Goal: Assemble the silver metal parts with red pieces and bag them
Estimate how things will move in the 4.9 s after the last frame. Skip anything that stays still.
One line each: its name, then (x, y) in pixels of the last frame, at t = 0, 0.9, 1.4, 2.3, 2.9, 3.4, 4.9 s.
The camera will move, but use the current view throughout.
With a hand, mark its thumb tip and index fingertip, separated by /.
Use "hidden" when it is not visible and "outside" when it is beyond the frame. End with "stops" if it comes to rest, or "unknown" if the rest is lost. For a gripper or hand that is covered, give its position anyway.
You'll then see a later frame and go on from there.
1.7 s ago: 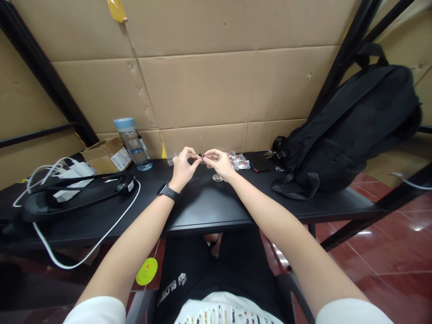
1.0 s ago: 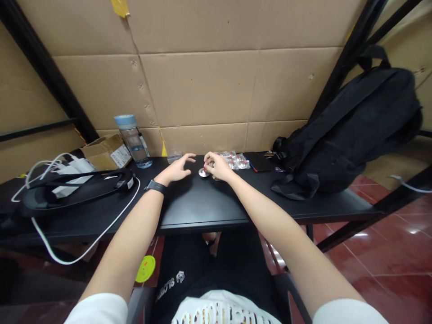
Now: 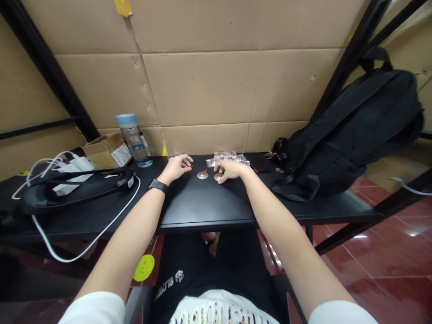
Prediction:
silver metal disc with red piece: (203, 175) (203, 175) (203, 175) (203, 175) (204, 175) (204, 170) (205, 164)
silver metal disc: (218, 176) (212, 170) (201, 158) (203, 163) (213, 174) (212, 172) (208, 164)
small red piece: (191, 166) (200, 165) (197, 159) (204, 162) hidden hidden hidden
left hand: (193, 170)/(192, 164) (200, 165)/(200, 158) (203, 158)/(197, 152) (203, 158)/(200, 152) (203, 173)/(208, 167) (200, 171)/(207, 165) (201, 164)/(198, 155)
right hand: (220, 184)/(215, 174) (214, 176)/(208, 168) (200, 165)/(202, 152) (206, 162)/(207, 154) (219, 170)/(211, 168) (214, 170)/(209, 170) (202, 172)/(202, 160)

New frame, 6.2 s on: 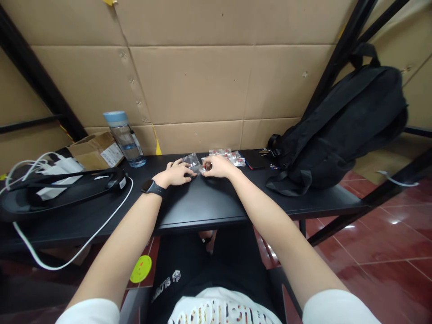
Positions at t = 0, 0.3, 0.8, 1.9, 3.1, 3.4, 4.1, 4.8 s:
silver metal disc with red piece: (207, 166) (208, 167) hidden hidden hidden (201, 167) (195, 161) (198, 154)
small clear plastic bag: (193, 164) (195, 167) (198, 170) (197, 172) (200, 167) (198, 167) (195, 161) (194, 155)
right hand: (204, 174)/(204, 169) (204, 177)/(207, 173) (208, 180)/(209, 175) (202, 167)/(200, 166) (209, 171)/(200, 167) (206, 167)/(202, 159) (220, 163)/(215, 163) (217, 160)/(220, 154)

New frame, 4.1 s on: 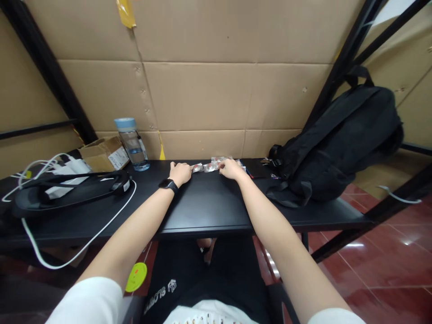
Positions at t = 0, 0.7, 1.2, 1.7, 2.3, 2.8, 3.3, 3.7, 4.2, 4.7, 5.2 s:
silver metal disc with red piece: (197, 167) (200, 161) (200, 161) hidden hidden hidden (197, 171) (200, 176) (201, 181) stops
small clear plastic bag: (197, 167) (197, 162) (197, 162) (197, 162) (197, 162) (196, 171) (200, 173) (199, 170) (198, 164) (203, 157) (182, 153)
left hand: (191, 171)/(192, 173) (187, 172)/(184, 167) (187, 174)/(185, 168) (189, 175)/(187, 169) (189, 174)/(186, 166) (193, 174)/(194, 170) (197, 183)/(197, 171) (197, 183)/(197, 175) (194, 166)/(193, 168) (188, 171)/(191, 162) (180, 162)/(184, 164)
right hand: (221, 171)/(217, 171) (219, 167)/(222, 161) (219, 167)/(221, 162) (199, 173)/(199, 164) (196, 169)/(196, 164) (198, 168)/(193, 168) (203, 161)/(198, 160) (203, 158)/(199, 159) (204, 155)/(204, 150) (206, 162)/(206, 152) (203, 162)/(204, 156)

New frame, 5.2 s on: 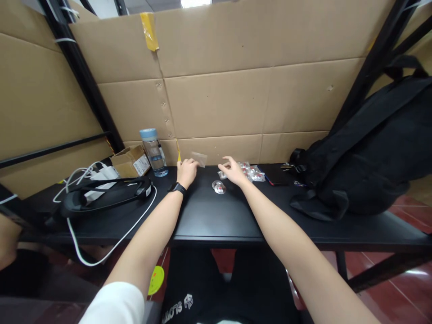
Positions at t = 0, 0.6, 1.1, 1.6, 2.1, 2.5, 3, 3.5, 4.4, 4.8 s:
small clear plastic bag: (198, 159) (187, 164) (187, 166) (187, 166) (187, 166) (187, 166) (187, 166) hidden hidden hidden
small clear plastic bag: (223, 174) (226, 172) (222, 182) (222, 174) (220, 167) (217, 168) (214, 164) (187, 165) stops
small clear plastic bag: hidden hidden hidden hidden hidden hidden hidden (233, 169) (219, 168) (218, 174)
silver metal disc with red piece: hidden hidden hidden hidden hidden hidden hidden hidden (219, 168) (220, 184)
left hand: (197, 168)/(201, 170) (197, 172)/(199, 170) (218, 176)/(216, 168) (215, 174)/(214, 167) (213, 169)/(211, 169) (217, 179)/(215, 169) (212, 173)/(216, 170) (191, 172)/(191, 170) (213, 167)/(214, 165) (214, 182)/(217, 172)
right hand: (219, 168)/(221, 162) (228, 174)/(223, 172) (220, 170)/(222, 172) (221, 162)/(223, 167) (222, 164)/(224, 158) (222, 170)/(224, 164) (219, 167)/(222, 161) (235, 168)/(230, 165) (222, 163)/(219, 167) (221, 161)/(218, 168)

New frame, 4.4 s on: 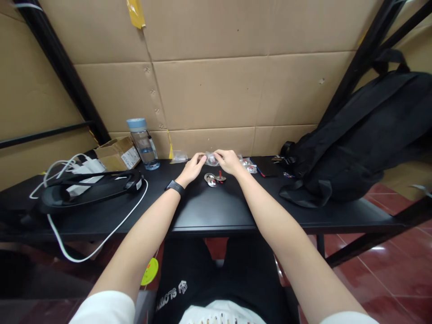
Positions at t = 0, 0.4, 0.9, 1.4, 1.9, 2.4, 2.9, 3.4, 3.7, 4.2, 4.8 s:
small clear plastic bag: (212, 159) (211, 165) (207, 158) (206, 163) (209, 160) (194, 148) (179, 158) stops
small clear plastic bag: hidden hidden hidden hidden hidden hidden (233, 168) (230, 166) (218, 165) (216, 160) (216, 154)
silver metal disc with red piece: (211, 159) (212, 176) (213, 187) stops
left hand: (205, 159)/(206, 157) (207, 174)/(210, 164) (204, 162)/(201, 152) (202, 155)/(200, 149) (203, 158)/(202, 149) (193, 156)/(197, 156) (185, 164)/(184, 160) (196, 162)/(197, 158) (209, 162)/(210, 160) (211, 166)/(212, 166) (211, 172)/(214, 159)
right hand: (215, 154)/(212, 159) (213, 153)/(211, 160) (213, 157)/(214, 152) (211, 163)/(215, 162) (212, 161)/(218, 156) (218, 162)/(218, 157) (237, 175)/(231, 165) (235, 174)/(233, 173) (223, 159)/(219, 161) (217, 153)/(217, 145) (219, 149)/(223, 149)

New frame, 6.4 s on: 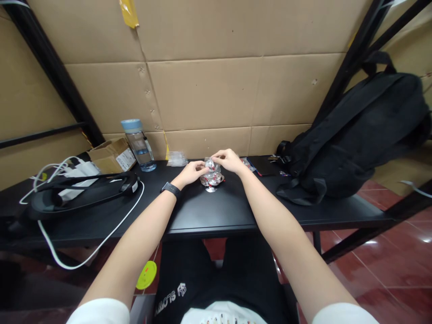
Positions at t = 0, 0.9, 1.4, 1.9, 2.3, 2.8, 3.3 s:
small clear plastic bag: (212, 167) (211, 156) (199, 154) (175, 159) stops
clear bag of metal parts: (248, 166) (248, 166) (248, 166) (237, 165) (237, 164) (219, 159) (214, 170)
silver metal disc with red piece: (211, 165) (221, 188) stops
left hand: (210, 170)/(210, 170) (202, 163)/(200, 154) (198, 162)/(204, 161) (187, 168)/(186, 165) (189, 168)/(189, 162) (216, 167)/(214, 157) (215, 170)/(215, 162)
right hand: (213, 158)/(210, 160) (216, 157)/(219, 147) (214, 158)/(214, 153) (235, 172)/(235, 164) (233, 162)/(234, 159) (216, 153)/(218, 158) (207, 165)/(209, 167)

